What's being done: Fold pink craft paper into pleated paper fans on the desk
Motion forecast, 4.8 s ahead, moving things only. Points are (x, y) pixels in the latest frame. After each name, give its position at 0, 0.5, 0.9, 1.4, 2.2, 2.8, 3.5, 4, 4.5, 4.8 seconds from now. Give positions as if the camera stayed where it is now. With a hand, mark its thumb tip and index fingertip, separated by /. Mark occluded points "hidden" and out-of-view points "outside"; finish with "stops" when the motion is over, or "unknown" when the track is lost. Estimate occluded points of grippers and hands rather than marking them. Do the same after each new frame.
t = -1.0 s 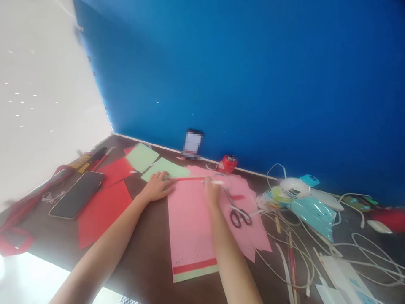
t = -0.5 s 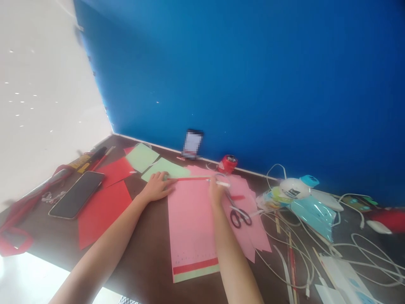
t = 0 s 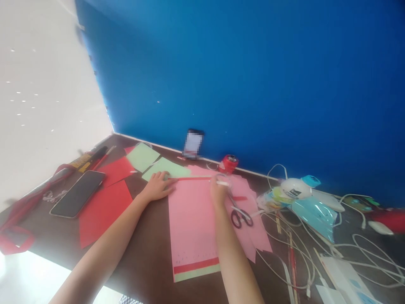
white pen: (221, 182) (223, 184) (229, 187) (188, 187) (190, 187) (196, 186) (202, 185) (208, 184) (214, 184) (217, 184)
right hand: (217, 175)/(212, 183) (219, 176)/(215, 183) (223, 176)/(220, 176) (177, 182)/(180, 188) (182, 182)/(184, 188) (189, 182)/(189, 186) (195, 181)/(196, 185) (201, 181)/(201, 184) (206, 181)/(206, 184) (210, 181)/(210, 184)

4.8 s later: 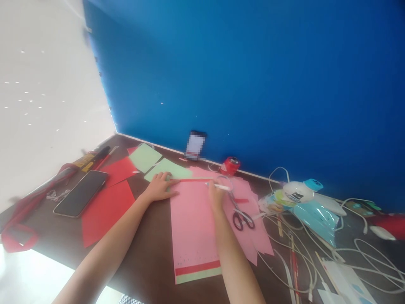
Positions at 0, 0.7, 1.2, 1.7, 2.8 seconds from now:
white pen: (219, 186) (226, 186) (236, 192) (220, 182) (194, 186)
left hand: (178, 193)/(180, 181) (178, 193)/(180, 181) (172, 185)/(178, 177) (182, 192)/(183, 192) (184, 192)/(184, 193)
right hand: (212, 183)/(212, 185) (219, 181)/(219, 185) (233, 180)/(228, 182) (218, 175)/(211, 179) (190, 181)/(193, 191)

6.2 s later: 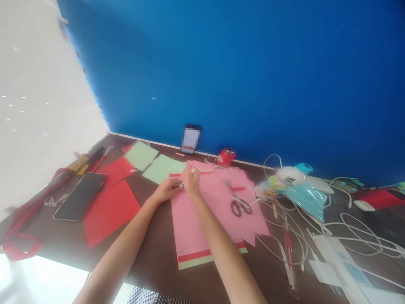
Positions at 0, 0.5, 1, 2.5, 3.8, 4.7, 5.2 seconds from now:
white pen: (189, 176) (175, 190) (266, 194) stops
pink paper sheet with red and green strips: (201, 215) (201, 215) (204, 214) (196, 193) stops
left hand: (180, 188)/(182, 189) (177, 188)/(178, 189) (177, 182)/(178, 175) (182, 208)/(184, 210) (175, 189)/(173, 178) (179, 195)/(180, 184) (178, 195)/(179, 185)
right hand: (188, 163)/(190, 175) (167, 182)/(173, 190) (223, 192)/(217, 187) (209, 210)/(204, 210) (213, 200)/(212, 191) (207, 203)/(209, 193) (201, 206)/(198, 196)

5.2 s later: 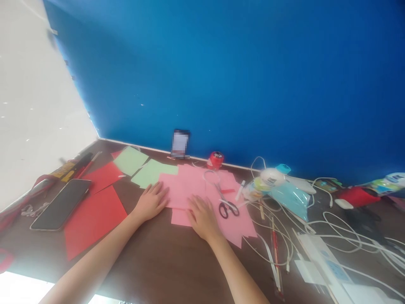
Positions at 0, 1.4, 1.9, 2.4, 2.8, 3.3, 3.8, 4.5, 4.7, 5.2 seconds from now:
right hand: (190, 210)/(187, 199) (203, 224)/(195, 211) (205, 217)/(200, 209) (204, 213)/(201, 219) (202, 214)/(201, 220) (201, 213)/(200, 217) (200, 209)/(199, 213) (188, 215)/(181, 211) (190, 214)/(187, 214) (193, 213)/(193, 221)

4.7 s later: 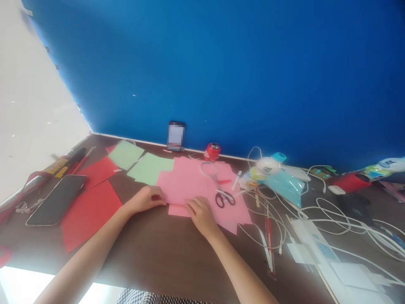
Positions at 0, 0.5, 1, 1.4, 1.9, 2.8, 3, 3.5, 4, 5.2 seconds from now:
pink paper sheet with red and green strips: (181, 189) (181, 190) (182, 190) (180, 190) (181, 191) (183, 189) (183, 188) (184, 187) (185, 188) (182, 211)
left hand: (166, 203)/(162, 203) (163, 202)/(156, 204) (162, 199)/(158, 199) (170, 207)/(175, 206) (175, 220)/(180, 205) unknown
right hand: (187, 204)/(184, 205) (190, 204)/(190, 211) (188, 200)/(196, 207) (188, 199)/(196, 206) (182, 218)/(177, 205) (207, 212)/(201, 217) (208, 210)/(203, 215) (201, 201)/(198, 205) (202, 202)/(200, 205) (198, 203)/(197, 204)

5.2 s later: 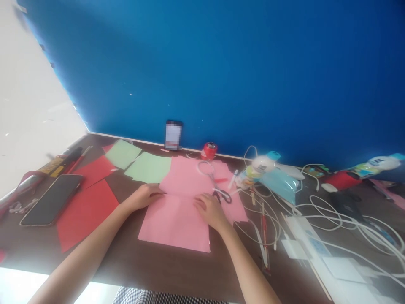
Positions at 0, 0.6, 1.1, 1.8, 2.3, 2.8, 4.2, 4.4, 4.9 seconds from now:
pink paper sheet with red and green strips: (179, 209) (181, 207) (181, 207) (175, 195) (179, 196) (184, 185) stops
left hand: (162, 195)/(165, 196) (159, 193)/(165, 194) (162, 192)/(164, 181) (163, 187)/(164, 180) (158, 184)/(160, 179) (147, 165)/(149, 158) (163, 196)/(164, 196) stops
right hand: (195, 201)/(194, 202) (198, 200)/(196, 203) (203, 197)/(199, 197) (190, 213)/(186, 200) (206, 200)/(205, 192) (217, 204)/(209, 200) (195, 201)/(194, 201) stops

